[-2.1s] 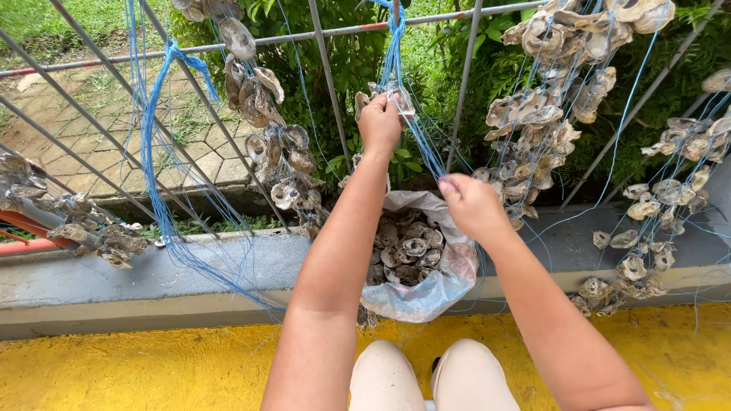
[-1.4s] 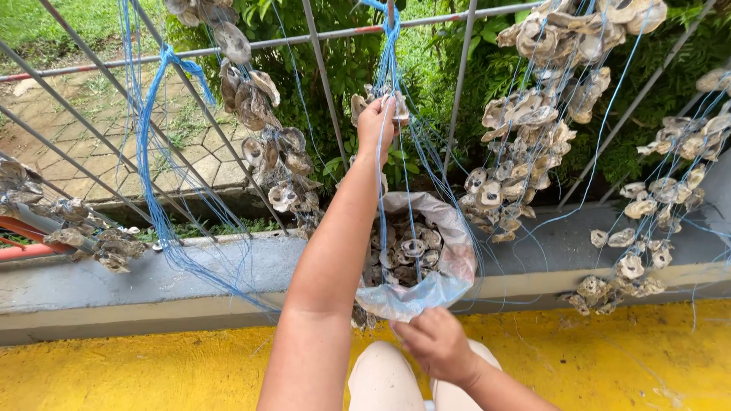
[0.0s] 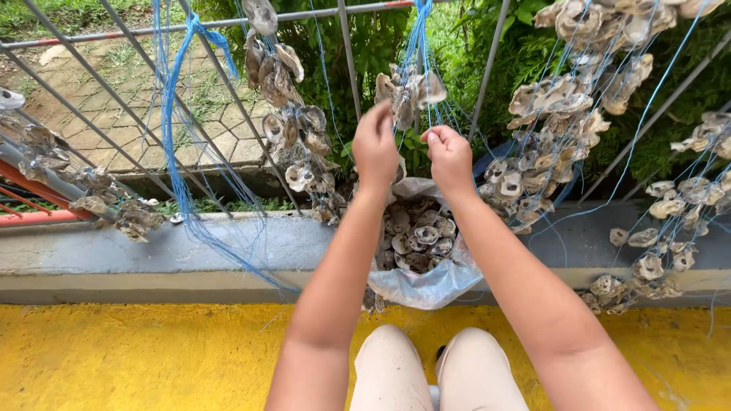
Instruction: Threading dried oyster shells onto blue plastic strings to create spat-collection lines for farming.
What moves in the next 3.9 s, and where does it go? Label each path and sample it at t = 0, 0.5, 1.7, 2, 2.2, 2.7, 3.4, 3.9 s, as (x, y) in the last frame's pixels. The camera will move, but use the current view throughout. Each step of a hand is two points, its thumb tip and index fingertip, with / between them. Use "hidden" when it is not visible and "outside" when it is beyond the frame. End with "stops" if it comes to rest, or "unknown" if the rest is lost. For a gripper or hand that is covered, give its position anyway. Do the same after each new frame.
blue plastic string: (429, 128) (447, 115) (426, 142) (434, 217) (437, 257) (438, 264) stops
pale brown oyster shell: (431, 89) (424, 92) (422, 87) (420, 97) (419, 103) (416, 119) stops
left hand: (386, 117)/(386, 101) (415, 85)/(417, 74) (416, 98)/(414, 88) (388, 208)/(394, 201) (385, 240)/(393, 228) (402, 254)/(401, 250) (412, 242)/(412, 231) (411, 271)/(410, 266)
right hand: (431, 134)/(423, 140) (465, 70)/(454, 84) (428, 152)/(421, 156) (433, 234)/(428, 235) (436, 264)/(429, 267) (437, 265)/(430, 268) stops

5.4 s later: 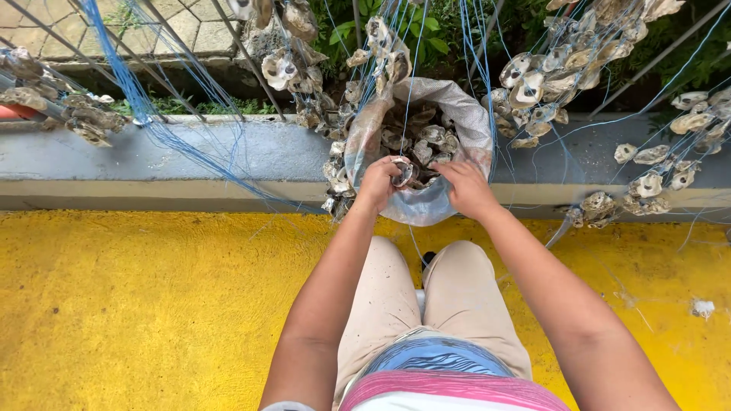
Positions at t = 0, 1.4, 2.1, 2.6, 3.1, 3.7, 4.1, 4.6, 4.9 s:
blue plastic string: (411, 234) (482, 252) (382, 185) (416, 184) (415, 189) (400, 200) (423, 213) (429, 250) (405, 220)
round grey oyster shell: (401, 172) (348, 175) (400, 214) (379, 191) (393, 198) (392, 198) (374, 187) (367, 184) (396, 200)
left hand: (398, 172)/(408, 161) (347, 174)/(340, 157) (395, 204)/(399, 197) (376, 192)/(373, 184) (390, 198)/(385, 194) (395, 198)/(398, 182) (382, 186)/(383, 173) (368, 186)/(368, 166) (394, 206)/(405, 183)
right hand: (454, 186)/(435, 164) (593, 146)/(577, 152) (426, 192)/(416, 178) (419, 184)/(418, 176) (416, 187)/(412, 182) (397, 205)/(396, 177) (495, 202)/(474, 205) (480, 203)/(496, 177) (414, 236)/(409, 239)

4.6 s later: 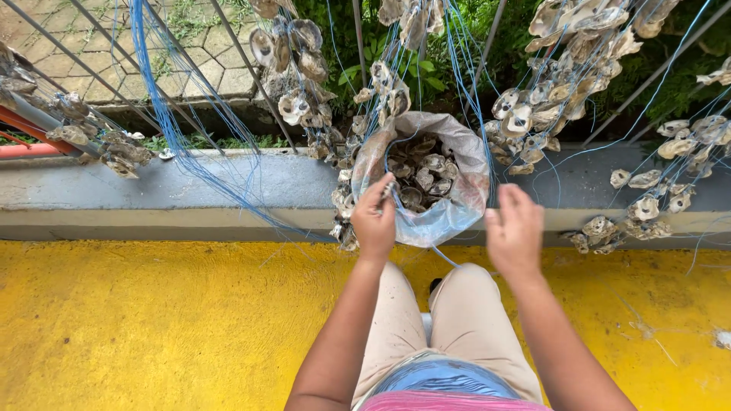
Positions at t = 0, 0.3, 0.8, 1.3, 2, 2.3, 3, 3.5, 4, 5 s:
blue plastic string: (443, 256) (420, 227) (430, 183) (448, 164) (440, 167) (446, 165) (442, 79) (431, 75) (422, 141) (431, 89)
round grey oyster shell: (386, 192) (413, 206) (422, 200) (442, 178) (436, 109) (443, 112) (432, 123) (424, 110) stops
left hand: (387, 193)/(387, 175) (411, 212)/(420, 190) (419, 202)/(429, 184) (438, 182)/(448, 165) (435, 112)/(442, 103) (440, 115)/(442, 100) (436, 107)/(446, 115) (429, 98)/(434, 102) (429, 99)/(436, 103) (424, 101)/(420, 102)
right hand: (490, 210)/(504, 186) (429, 242)/(424, 246) (428, 229)/(420, 223) (445, 200)/(437, 197) (442, 190)/(436, 190) (449, 188)/(443, 188) (448, 69)/(446, 68) (449, 82)/(440, 75) (434, 162)/(439, 159) (441, 143)/(429, 103)

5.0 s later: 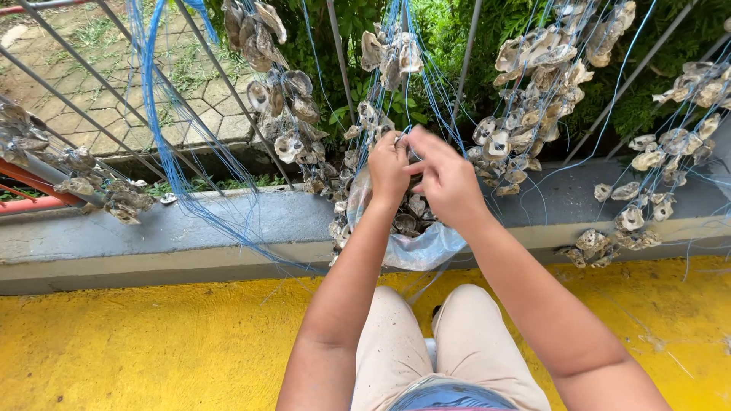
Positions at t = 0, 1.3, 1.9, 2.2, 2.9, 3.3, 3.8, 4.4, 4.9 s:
blue plastic string: (409, 128) (483, 111) (464, 132) (453, 136) (423, 193) (391, 209) (437, 243) (497, 246) (490, 239)
round grey oyster shell: (402, 143) (435, 143) (430, 134) (431, 137) (395, 143) (417, 122) stops
left hand: (407, 137)/(403, 138) (433, 132)/(437, 125) (431, 135)/(438, 119) (433, 124)/(437, 123) (412, 142)/(396, 135) (393, 219)/(393, 219) (439, 245)/(444, 222) (435, 255)/(443, 253) (394, 192)/(401, 182)
right hand: (422, 175)/(409, 139) (457, 142)/(445, 145) (458, 164)/(452, 177) (443, 171)/(438, 184) (433, 216)/(429, 213) (446, 311)/(443, 315) (480, 260)/(479, 266) (581, 247)/(568, 251) (558, 233)/(552, 228)

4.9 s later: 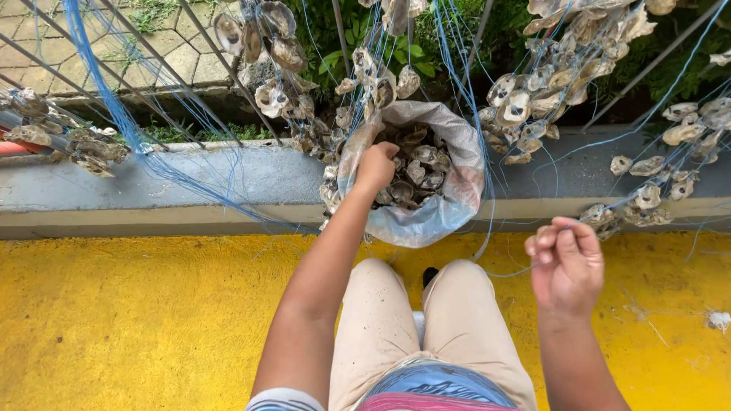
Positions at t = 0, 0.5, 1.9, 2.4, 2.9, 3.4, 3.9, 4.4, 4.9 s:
blue plastic string: (489, 234) (507, 207) (507, 223) (495, 223) (486, 218) (463, 228) (442, 242) (478, 230) (422, 261)
white oyster shell: hidden hidden hidden hidden (406, 204) (421, 222) (426, 249) (344, 182) (417, 222)
left hand: (386, 162)/(395, 151) (403, 144)/(403, 143) (417, 159)/(424, 146) (401, 176)/(401, 177) (405, 205)/(409, 195) (419, 219)/(424, 209) (437, 240)/(441, 234) (351, 188)/(350, 178) (416, 227)/(423, 219)
right hand: (567, 234)/(562, 228) (504, 242)/(493, 239) (505, 250)/(496, 246) (496, 245)/(486, 240) (472, 231)/(468, 225) (464, 227)/(460, 222) (435, 259)/(427, 237) (624, 242)/(610, 234) (437, 285)/(429, 279)

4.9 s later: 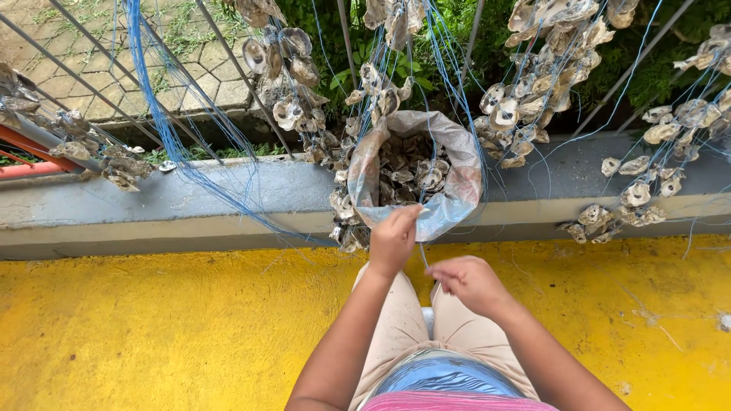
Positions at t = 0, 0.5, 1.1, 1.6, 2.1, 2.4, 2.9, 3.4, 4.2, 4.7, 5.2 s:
blue plastic string: (423, 251) (432, 250) (424, 243) (433, 246) (425, 149) (423, 150) (415, 167) (460, 177) (403, 170) (413, 172) (437, 163)
white oyster shell: (416, 211) (424, 238) (422, 210) (425, 199) (432, 203) (432, 202) (428, 195) (423, 190) (404, 196) (410, 193) (443, 199)
left hand: (415, 216)/(421, 207) (423, 243)/(434, 232) (419, 210)/(423, 199) (419, 203)/(421, 192) (424, 192)/(426, 194) (423, 189)/(427, 195) (423, 183)/(422, 187) (414, 180)/(413, 181) (399, 186)/(399, 188) (410, 186)/(408, 183) (437, 187)/(436, 188)
right hand: (437, 272)/(430, 268) (440, 268)/(433, 266) (428, 277)/(426, 273) (443, 270)/(441, 266) (448, 139)/(449, 134) (439, 153)/(441, 147) (431, 176)/(424, 161) (492, 233)/(473, 242) (435, 211)/(436, 196) (422, 213)/(417, 217) (442, 238)/(438, 253)

